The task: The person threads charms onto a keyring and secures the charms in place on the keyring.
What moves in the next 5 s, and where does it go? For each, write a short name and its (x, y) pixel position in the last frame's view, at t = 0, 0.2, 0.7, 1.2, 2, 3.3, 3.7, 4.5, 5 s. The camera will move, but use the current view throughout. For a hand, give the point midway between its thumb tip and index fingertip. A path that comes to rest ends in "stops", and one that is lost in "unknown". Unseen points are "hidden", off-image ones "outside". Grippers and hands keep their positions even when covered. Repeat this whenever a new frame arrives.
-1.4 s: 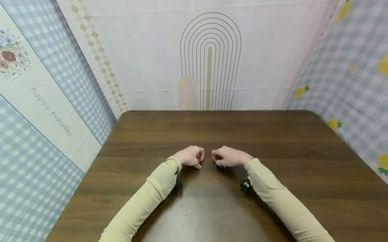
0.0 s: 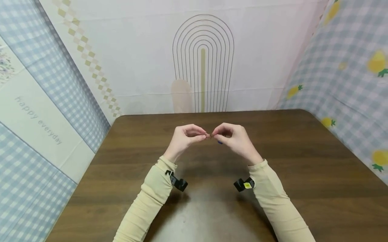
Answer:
small blue charm: (219, 141) (220, 141) (217, 143) (217, 144) (214, 144) stops

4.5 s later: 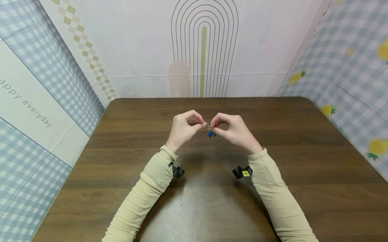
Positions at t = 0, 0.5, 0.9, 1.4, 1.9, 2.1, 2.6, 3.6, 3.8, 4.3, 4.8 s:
small blue charm: (212, 134) (213, 132) (214, 131) (214, 131) (217, 128) (214, 129) (216, 127) (217, 129) stops
left hand: (206, 123) (208, 125) (210, 129) (210, 131) (210, 128) (212, 129) (212, 127) (209, 128) (211, 128) stops

